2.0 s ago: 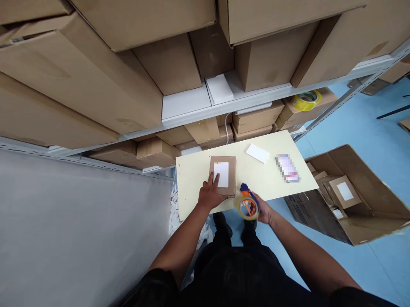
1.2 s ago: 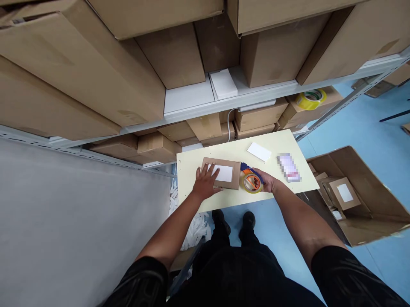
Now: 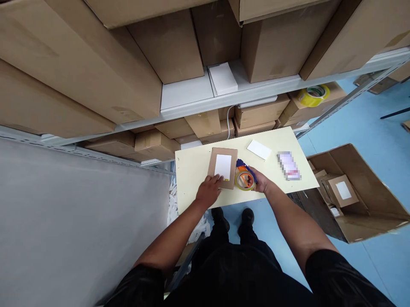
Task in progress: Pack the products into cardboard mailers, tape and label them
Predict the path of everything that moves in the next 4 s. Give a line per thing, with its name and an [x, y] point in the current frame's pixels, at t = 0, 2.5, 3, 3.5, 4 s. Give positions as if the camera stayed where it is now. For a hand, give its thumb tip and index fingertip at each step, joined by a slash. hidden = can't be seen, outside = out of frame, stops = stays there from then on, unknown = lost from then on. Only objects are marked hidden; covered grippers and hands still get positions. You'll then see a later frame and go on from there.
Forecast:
orange and blue tape dispenser: [245, 177] [242, 173] [241, 193] [239, 216] [259, 212]
left hand: [221, 190]/[224, 177] [219, 188]/[217, 171] [224, 185]/[216, 164] [227, 185]/[217, 166] unknown

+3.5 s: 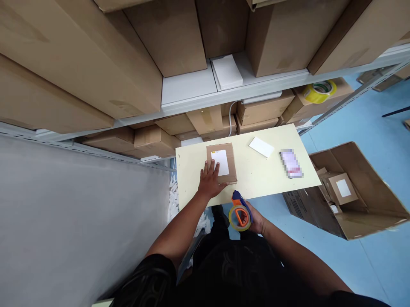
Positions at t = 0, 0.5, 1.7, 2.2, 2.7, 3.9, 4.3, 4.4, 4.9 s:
orange and blue tape dispenser: [240, 213] [260, 209] [234, 208] [263, 168] stops
right hand: [242, 199]/[236, 209] [262, 198]/[257, 205] [232, 199]/[238, 207] [256, 175]/[258, 174] [232, 196]/[233, 185] unknown

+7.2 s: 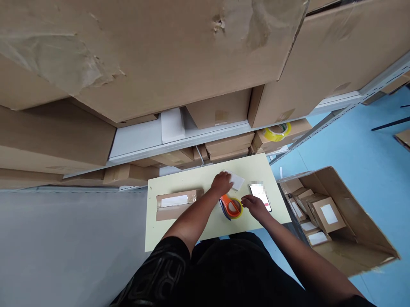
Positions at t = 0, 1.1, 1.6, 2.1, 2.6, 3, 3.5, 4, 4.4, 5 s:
white adhesive shipping label: [236, 182] [235, 182] [233, 180] [234, 179] [236, 181] [248, 191] [250, 192] [257, 197] [220, 195] [142, 233]
left hand: [233, 183]/[231, 178] [230, 180]/[229, 181] [230, 178]/[224, 175] [224, 177]/[223, 177] [231, 181]/[231, 183] [242, 189]/[247, 187] [240, 186]/[245, 180] [242, 189]/[245, 187] [193, 199]/[201, 201] [99, 257]/[119, 249]
right hand: [243, 200]/[241, 201] [242, 202]/[239, 204] [241, 201]/[238, 202] [242, 201]/[240, 203] [242, 195]/[240, 197] [252, 187]/[251, 192] [259, 192]/[260, 200] [270, 199]/[270, 211] [232, 199]/[235, 209] [161, 237]/[172, 218]

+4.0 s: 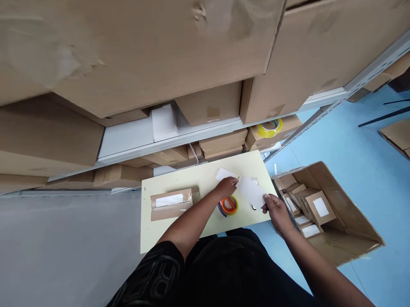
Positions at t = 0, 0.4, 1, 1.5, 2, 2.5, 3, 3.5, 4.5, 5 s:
white adhesive shipping label: [252, 193] [210, 197] [104, 259] [77, 298] [51, 293] outside [58, 300] [76, 290] [106, 271] [101, 255]
white label backing paper: hidden hidden hidden hidden hidden hidden hidden [85, 285] [118, 265] hidden
left hand: [237, 186]/[239, 184] [186, 196]/[195, 199] [88, 260]/[110, 251] [48, 295]/[75, 281] outside/[61, 303] outside outside outside/[81, 301] [104, 281]/[109, 278] [108, 278]/[107, 282]
right hand: [264, 194]/[264, 205] [226, 195]/[229, 205] [155, 236]/[166, 217] [83, 284]/[108, 253] [69, 277]/[109, 253] [68, 283]/[104, 259] [87, 276]/[117, 257] [102, 281]/[117, 258] [118, 252]/[123, 253] [105, 247]/[120, 240]

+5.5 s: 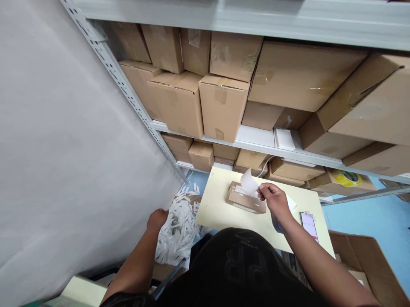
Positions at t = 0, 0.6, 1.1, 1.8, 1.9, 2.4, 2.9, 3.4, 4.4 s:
small brown cardboard mailer: [246, 199] [246, 199] [246, 199] [246, 199] [246, 199] [246, 199] [246, 199] [246, 199] [251, 189]
white adhesive shipping label: [249, 182] [253, 186] [256, 190] [251, 192] [250, 193] [248, 194] [248, 195] [246, 195] [258, 187]
left hand: [168, 212]/[166, 215] [236, 180]/[236, 190] [244, 185]/[242, 188] [240, 190]/[241, 188] [240, 190]/[240, 187] [239, 190]/[239, 186] [239, 191]/[239, 187] [237, 191]/[236, 188] [245, 192]/[242, 188]
right hand: [260, 185]/[258, 189] [268, 189]/[266, 188] [271, 192]/[272, 195] [263, 197]/[262, 196] [263, 198]/[261, 196] [261, 199]/[259, 197] [259, 200]/[256, 197] [259, 201]/[256, 198] [279, 196]/[272, 196]

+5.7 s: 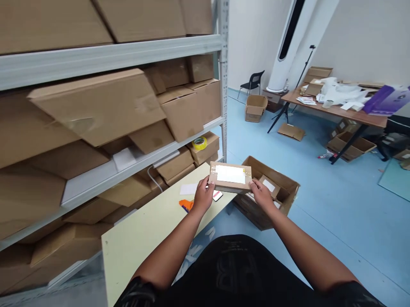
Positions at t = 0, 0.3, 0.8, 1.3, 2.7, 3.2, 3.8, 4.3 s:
small brown cardboard mailer: [231, 177] [254, 173] [259, 172] [246, 183] [246, 183] [246, 183] hidden hidden
white adhesive shipping label: [231, 174] [251, 171] [258, 172] [245, 182] [245, 182] [245, 182] hidden hidden
left hand: [212, 181]/[212, 175] [247, 168]/[245, 163] [253, 156]/[252, 154] [241, 157]/[242, 159] [219, 198]/[221, 200] [165, 290]/[171, 283] outside outside
right hand: [251, 182]/[247, 180] [283, 175]/[279, 175] [283, 170]/[280, 171] [269, 174]/[267, 179] unknown

